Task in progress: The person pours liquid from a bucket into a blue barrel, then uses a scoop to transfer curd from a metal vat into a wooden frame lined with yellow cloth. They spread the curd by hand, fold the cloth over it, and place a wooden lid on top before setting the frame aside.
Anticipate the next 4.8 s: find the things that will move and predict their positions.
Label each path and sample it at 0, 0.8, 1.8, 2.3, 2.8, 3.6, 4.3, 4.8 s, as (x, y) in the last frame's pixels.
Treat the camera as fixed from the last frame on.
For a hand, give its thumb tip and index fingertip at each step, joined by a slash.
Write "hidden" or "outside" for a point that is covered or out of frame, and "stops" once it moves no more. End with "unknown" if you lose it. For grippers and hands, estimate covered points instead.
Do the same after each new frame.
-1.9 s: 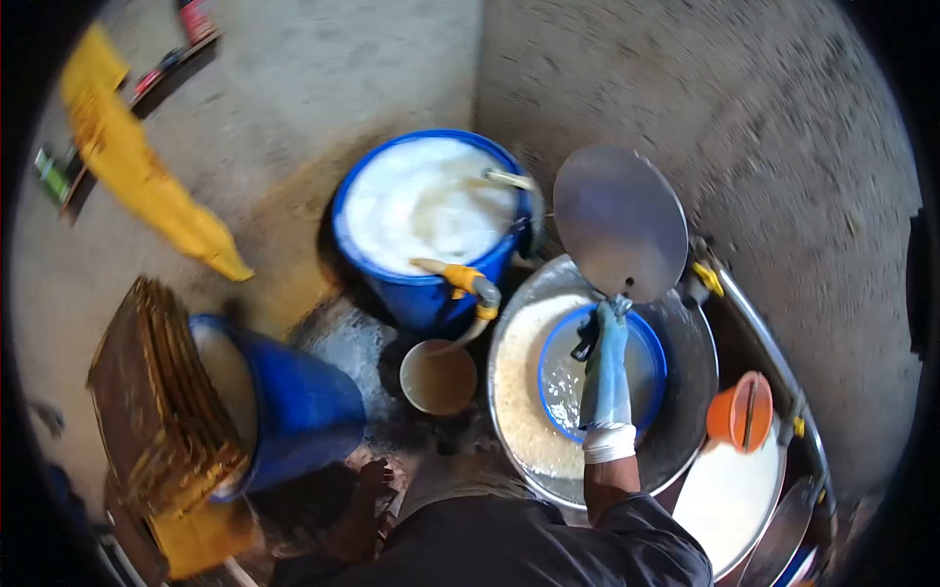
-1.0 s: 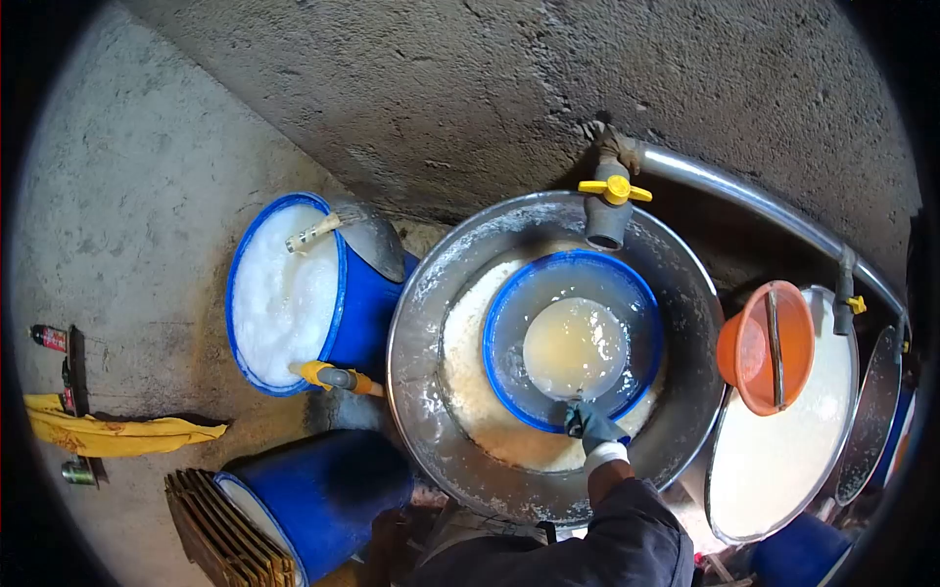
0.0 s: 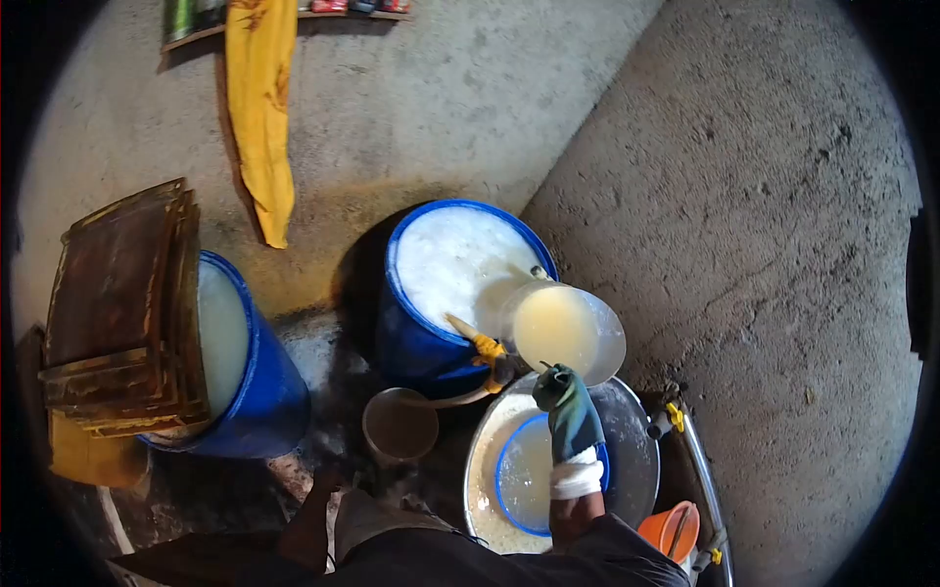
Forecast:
shallow metal scoop with black handle: (567, 336) (609, 459) (572, 467) (581, 378) (578, 292) (613, 493) (571, 460) (587, 374)
left hand: (338, 459)/(342, 465) (362, 465)/(357, 471) (405, 476)/(399, 481) (344, 466)/(347, 472) (324, 459)/(328, 468) (397, 474)/(393, 473) (408, 479)/(404, 482) (342, 466)/(347, 473)
right hand: (561, 373)/(550, 376) (581, 491)/(574, 495) (563, 504)/(558, 507) (572, 420)/(560, 425) (565, 340)/(559, 344) (592, 515)/(588, 513) (564, 511)/(559, 512) (570, 418)/(564, 424)

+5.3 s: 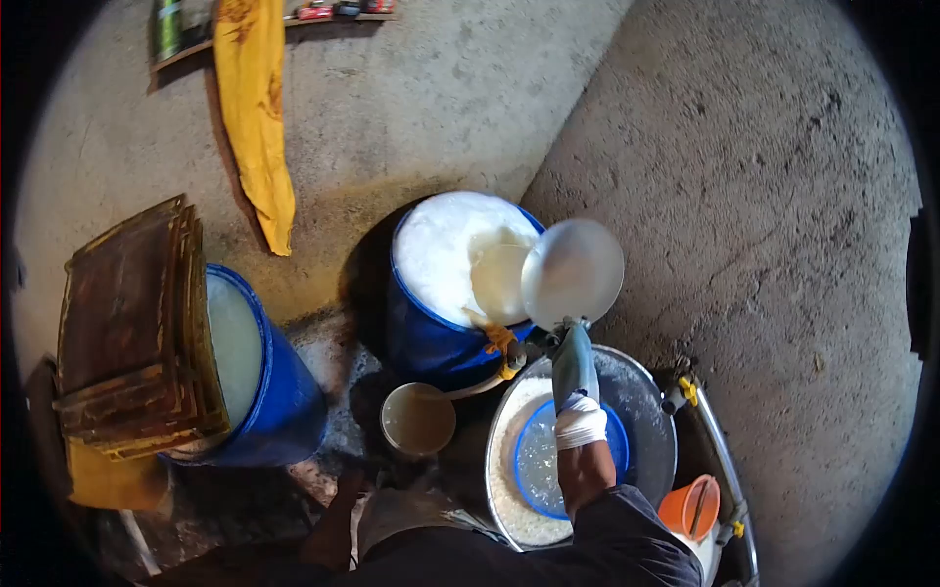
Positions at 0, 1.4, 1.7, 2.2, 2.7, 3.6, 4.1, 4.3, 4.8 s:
shallow metal scoop with black handle: (571, 274) (583, 453) (572, 454) (532, 465) (636, 456) (597, 453) (541, 487) (518, 481) (627, 451)
left hand: (362, 465)/(365, 470) (431, 508)/(421, 508) (403, 525)/(404, 527) (387, 548)/(386, 550) (400, 539)/(398, 542) (460, 536)/(449, 537) (399, 567)/(400, 570) (393, 571)/(394, 573) (418, 555)/(415, 556)
right hand: (569, 313)/(565, 316) (581, 495)/(581, 500) (569, 506)/(572, 511) (540, 527)/(545, 530) (623, 488)/(618, 493) (608, 497)/(601, 499) (552, 537)/(557, 543) (539, 537)/(543, 539) (615, 488)/(612, 491)

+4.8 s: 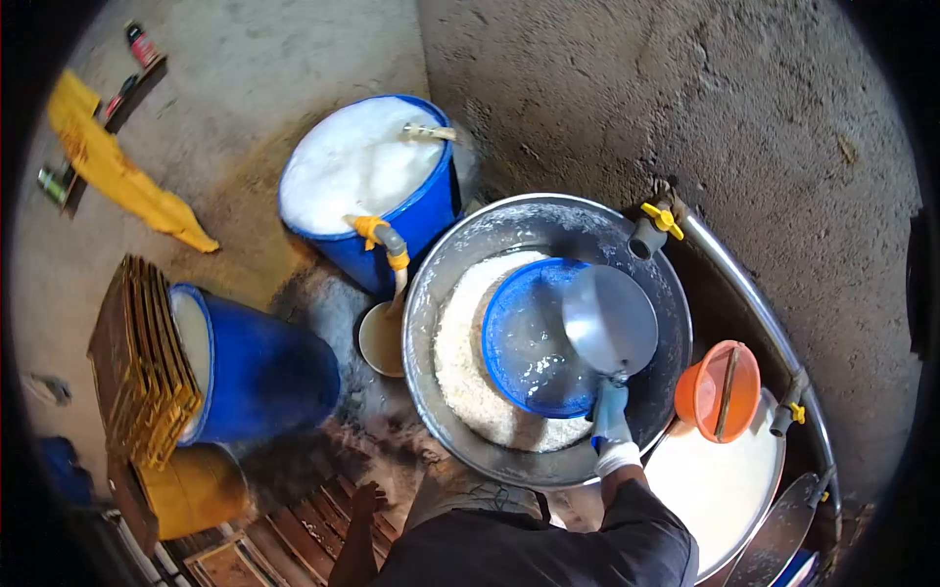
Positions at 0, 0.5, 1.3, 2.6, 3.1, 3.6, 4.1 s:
shallow metal scoop with black handle: (609, 320) (593, 330) (458, 378) (584, 329) (517, 348) (389, 382) (619, 313)
left hand: (375, 480)/(378, 482) (393, 471)/(392, 477) (379, 495)/(386, 498) (402, 448)/(404, 453) (392, 477)/(397, 479) (379, 505)/(382, 506) (383, 475)/(385, 480)
right hand: (604, 372)/(602, 377) (587, 371)/(581, 375) (485, 444)/(491, 447) (580, 366)/(578, 372) (525, 412)/(529, 415) (455, 434)/(464, 431) (622, 356)/(622, 359)

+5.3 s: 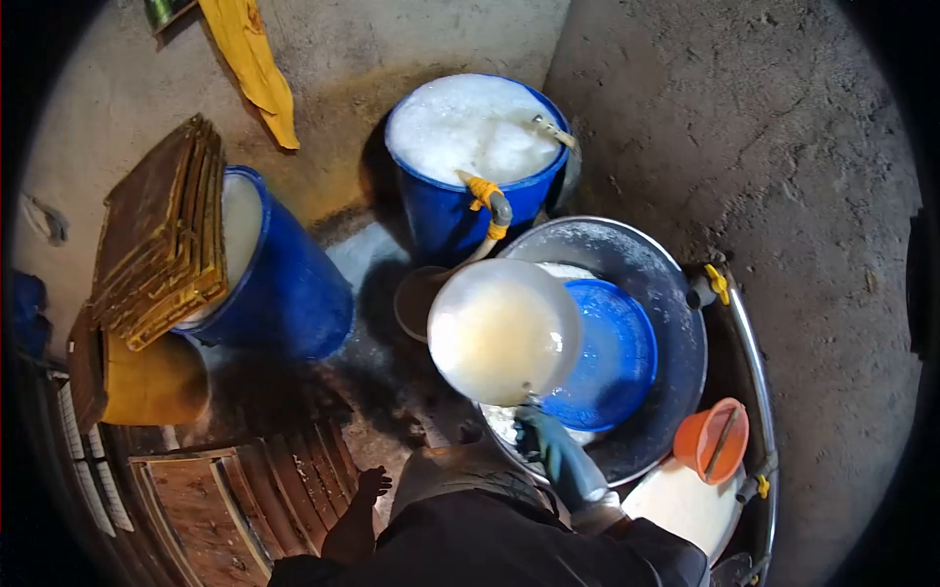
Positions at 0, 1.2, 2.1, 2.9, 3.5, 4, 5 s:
shallow metal scoop with black handle: (504, 332) (641, 349) (608, 348) (606, 334) (468, 348) (475, 385) (456, 420)
blue plastic strainer basket: (585, 355) (585, 351) (589, 353) (540, 367) (615, 460) stops
left hand: (385, 461)/(388, 467) (533, 351)/(524, 347) (540, 373)/(538, 369) (513, 389)/(501, 386) (345, 433)/(354, 424) (297, 428)/(298, 412) (335, 542)/(326, 531)
right hand: (518, 404)/(516, 414) (630, 379)/(623, 382) (592, 394)/(591, 396) (597, 391)/(592, 397) (509, 414)/(513, 418) (532, 416)/(539, 405) (489, 403)/(480, 387)

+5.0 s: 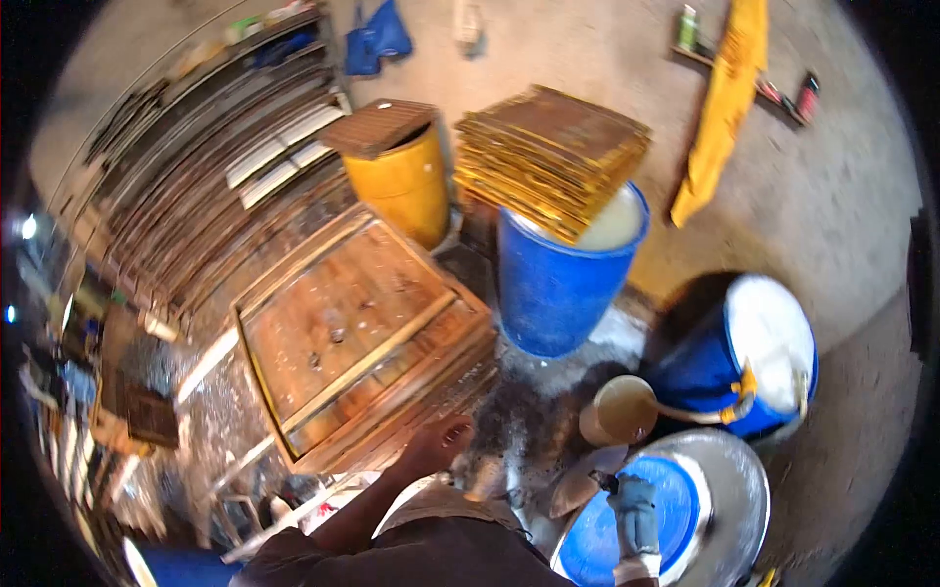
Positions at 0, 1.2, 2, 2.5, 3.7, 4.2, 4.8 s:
left hand: (471, 432)/(471, 420) (256, 542)/(255, 535) outside outside unknown
right hand: (614, 493)/(622, 480) (205, 415)/(200, 402) (268, 539)/(266, 535) (206, 572)/(207, 567) unknown

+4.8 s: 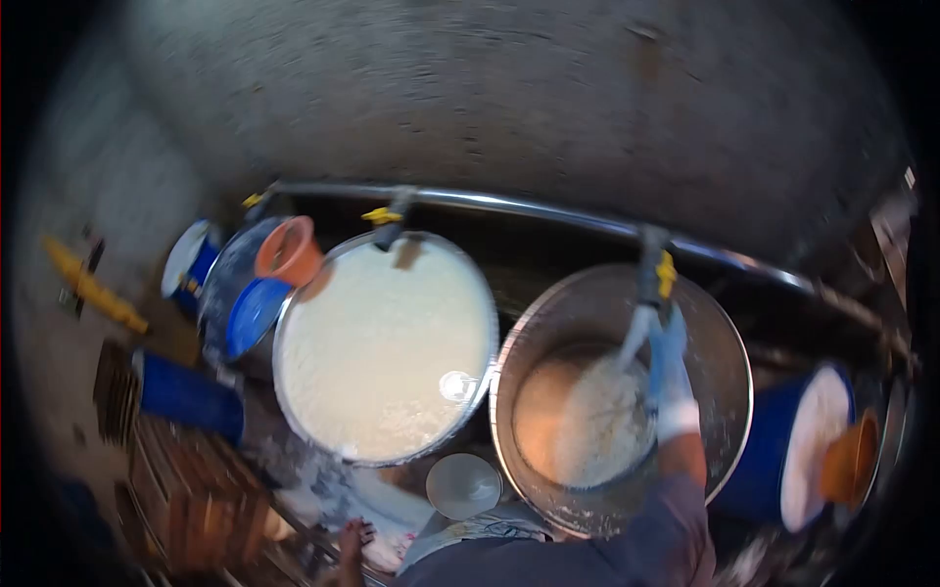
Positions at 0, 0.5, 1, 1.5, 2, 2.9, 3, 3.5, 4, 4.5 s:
orange bucket with crossbar handle: (289, 252) (289, 252) (288, 252) (315, 262) (425, 454) hidden hidden hidden hidden hidden
left hand: (357, 514)/(361, 516) (262, 320)/(268, 321) (287, 254)/(281, 260) (297, 274)/(298, 274) (392, 461)/(390, 451) unknown
right hand: (654, 314)/(673, 298) (585, 480)/(602, 470) outside outside outside outside outside outside outside outside

